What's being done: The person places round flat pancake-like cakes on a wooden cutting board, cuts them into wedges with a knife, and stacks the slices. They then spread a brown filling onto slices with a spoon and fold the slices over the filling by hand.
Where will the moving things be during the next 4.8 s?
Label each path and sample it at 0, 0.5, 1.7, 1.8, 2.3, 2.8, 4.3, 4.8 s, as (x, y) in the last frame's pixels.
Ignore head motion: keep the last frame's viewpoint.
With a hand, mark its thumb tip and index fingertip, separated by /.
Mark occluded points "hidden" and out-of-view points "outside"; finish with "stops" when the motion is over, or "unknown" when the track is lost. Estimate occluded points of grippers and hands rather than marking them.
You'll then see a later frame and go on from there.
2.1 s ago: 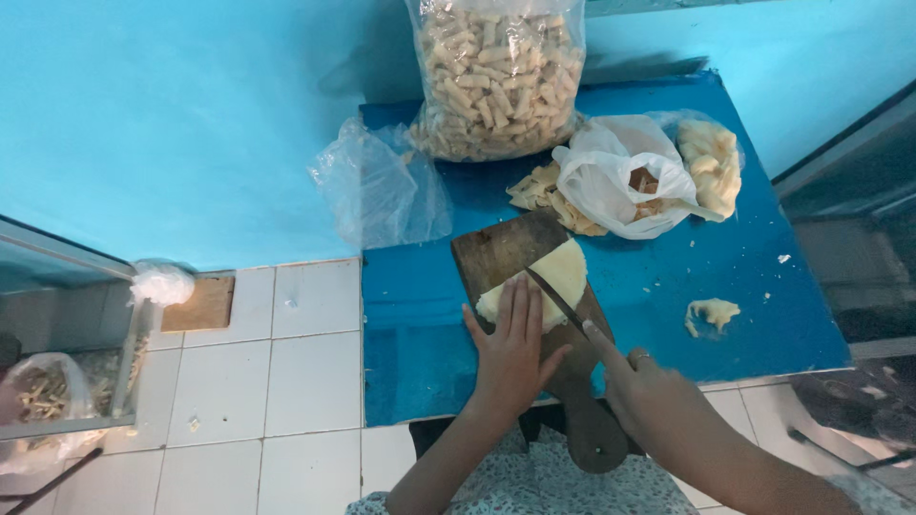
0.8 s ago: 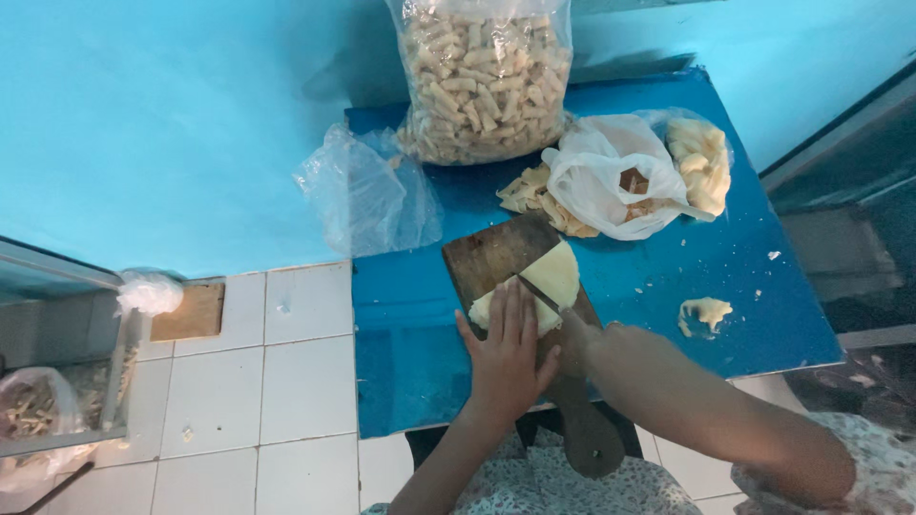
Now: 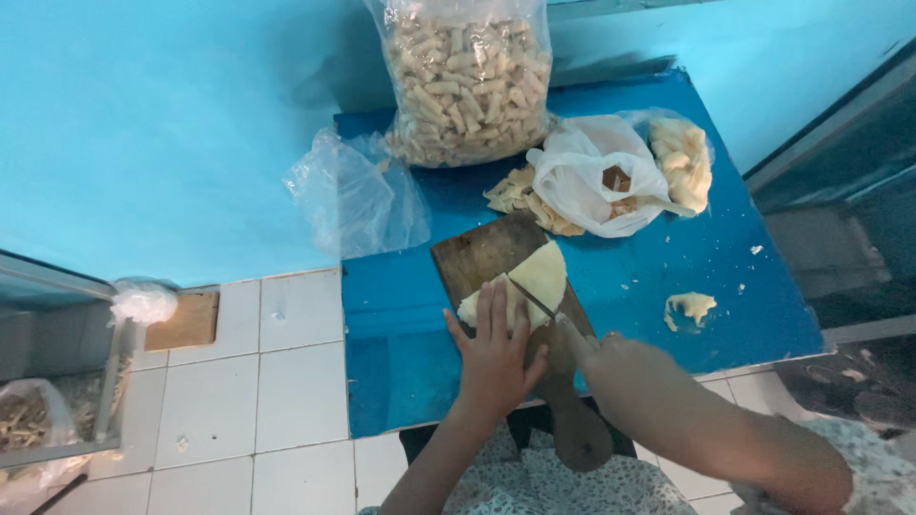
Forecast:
knife with wooden handle: (561, 323) (566, 324) (561, 337) (558, 333) (557, 335) (553, 331) (592, 312) (601, 317)
stack of pale pancake wedges: (497, 306) (493, 300) (479, 299) (479, 299) (475, 297) (473, 295) (491, 290) (499, 298)
left hand: (542, 347)/(521, 305) (535, 335)/(517, 308) (525, 338)/(515, 308) (524, 340)/(514, 303) (517, 335)/(507, 298) (515, 333)/(503, 295) (500, 301)/(461, 269) (501, 319)/(485, 279)
right hand: (604, 386)/(568, 316) (606, 375)/(573, 317) (601, 396)/(567, 326) (595, 392)/(561, 324) (590, 390)/(561, 330) (585, 385)/(554, 323) (582, 325)/(588, 275) (540, 290)/(494, 255)

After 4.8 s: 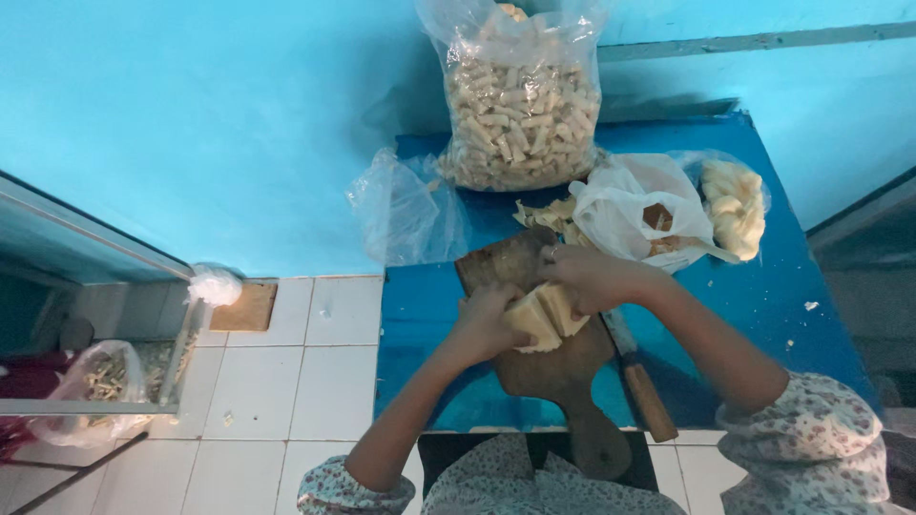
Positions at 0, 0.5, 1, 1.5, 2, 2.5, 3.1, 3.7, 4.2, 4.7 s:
stack of pale pancake wedges: (531, 322) (514, 344) (496, 272) (499, 283) (506, 280) stops
stack of pale pancake wedges: (563, 306) (579, 318) (570, 290) (501, 259) (506, 256) stops
small bunch of pancake wedges: hidden hidden hidden hidden hidden hidden (511, 231) (531, 317) (525, 350) (475, 346)
left hand: (532, 344)/(520, 302) (517, 360)/(519, 318) (504, 250)/(491, 234) (461, 221)/(473, 224) (505, 263)/(486, 239) (478, 240)/(485, 224) (492, 281)/(483, 258) (489, 325)/(534, 312) (507, 355)/(525, 345) (446, 355)/(471, 339)
right hand: (575, 320)/(531, 279) (593, 334)/(559, 296) (557, 298)/(534, 257) (480, 252)/(473, 211) (510, 231)/(506, 213) (515, 285)/(507, 220) (524, 229)/(514, 185) (540, 374)/(540, 333) (579, 333)/(587, 301) (567, 356)/(552, 335)

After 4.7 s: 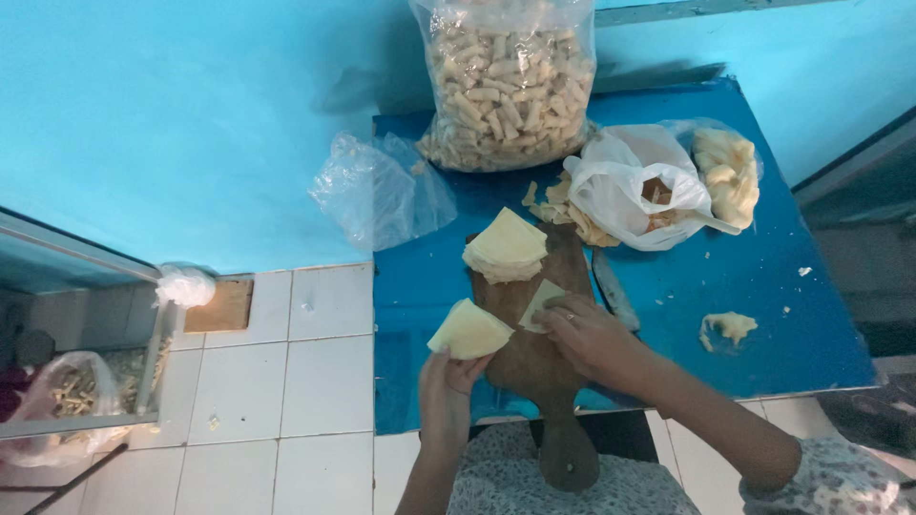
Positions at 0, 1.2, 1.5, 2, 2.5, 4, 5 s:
thin pancake wedge: hidden (588, 283) (563, 317) (560, 315) (560, 315) (560, 315) hidden
thin pancake wedge: hidden hidden hidden hidden (546, 348) (561, 322) (561, 322)
small bunch of pancake wedges: (469, 332) (484, 338) (465, 339) (529, 357) (538, 372) (539, 359) (543, 287)
left hand: (441, 343)/(465, 325) (465, 347)/(479, 336) (444, 350)/(460, 336) (501, 374)/(533, 364) (534, 377)/(541, 367) (515, 386)/(544, 371) (520, 272)/(518, 261)
right hand: (562, 335)/(546, 315) (606, 301)/(613, 281) (572, 354)/(555, 333) (551, 395)/(563, 352) (569, 368)/(583, 335) (541, 392)/(560, 367) (600, 340)/(607, 298)

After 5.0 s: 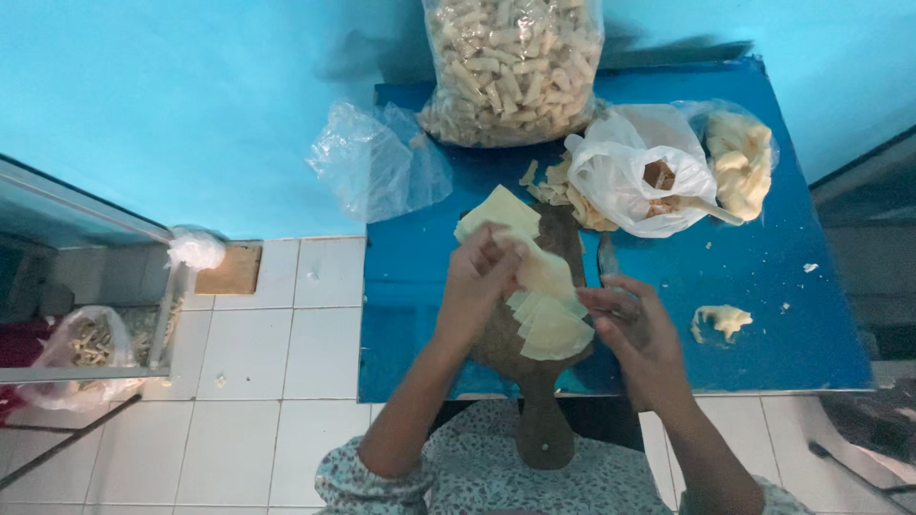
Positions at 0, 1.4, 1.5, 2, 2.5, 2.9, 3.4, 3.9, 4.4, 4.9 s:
thin pancake wedge: hidden (528, 297) (531, 293) (537, 270) (537, 268) (537, 267) (534, 267) (533, 267) (537, 263) (540, 262)
thin pancake wedge: hidden (536, 309) (539, 304) (541, 288) stops
small bunch of pancake wedges: (540, 269) (562, 351) (562, 348) (543, 352) stops
left hand: (518, 252)/(517, 241) (546, 372)/(539, 355) (541, 366)/(538, 351) (520, 325)/(511, 300) (513, 298)/(507, 284) (521, 298)/(510, 285) (519, 295)/(509, 289) (515, 293)/(512, 282) (513, 290)/(511, 282) (513, 291)/(510, 267)
right hand: (593, 325)/(605, 284) (545, 290)/(524, 260) (549, 285)/(529, 257) (564, 279)/(562, 251) (554, 272)/(554, 243) (554, 267)/(551, 243) (547, 265)/(548, 240) (542, 251)/(538, 225) (548, 244)/(554, 210) (572, 286)/(588, 253)

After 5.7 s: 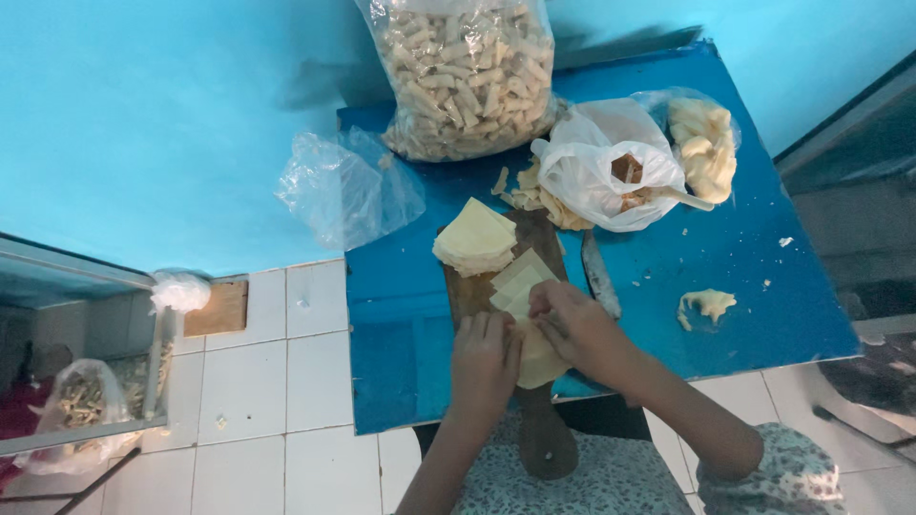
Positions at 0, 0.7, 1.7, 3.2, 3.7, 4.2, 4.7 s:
left hand: (519, 336)/(509, 325) (521, 352)/(510, 334) (500, 363)/(497, 359) (505, 362)/(492, 350) (512, 371)/(502, 353) (536, 395)/(530, 364) (539, 396)/(534, 364)
right hand: (539, 323)/(538, 303) (546, 321)/(549, 288) (567, 339)/(578, 320) (707, 329)/(680, 288) (692, 328)/(674, 310) (564, 357)/(528, 325) (574, 349)/(545, 319)

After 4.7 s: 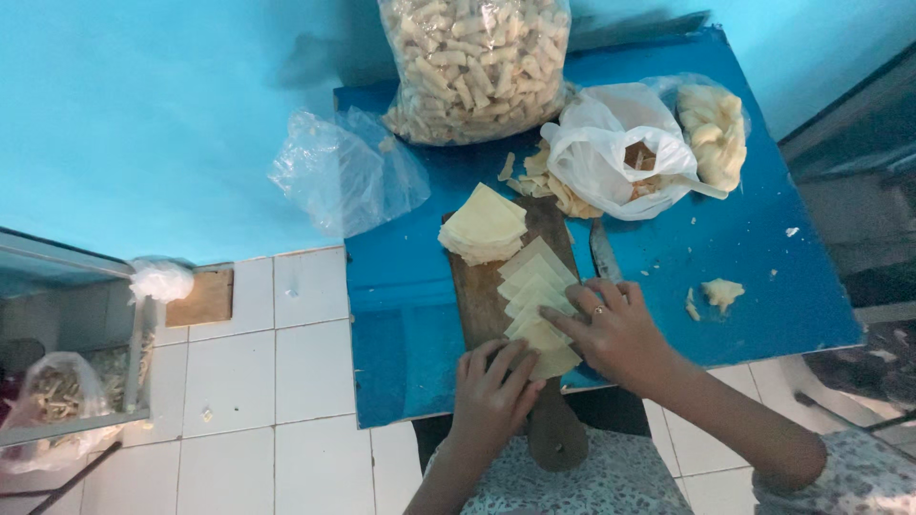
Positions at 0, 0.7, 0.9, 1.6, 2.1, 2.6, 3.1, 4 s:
left hand: (539, 386)/(534, 354) (538, 372)/(524, 332) (538, 370)/(522, 328) (537, 356)/(519, 315) (535, 330)/(518, 296) (537, 321)/(518, 284) stops
right hand: (573, 338)/(545, 308) (579, 317)/(542, 292) (583, 321)/(546, 299) (582, 294)/(553, 269) (582, 288)/(552, 270) (582, 278)/(546, 256) (575, 272)/(544, 249) (570, 257)/(536, 234)

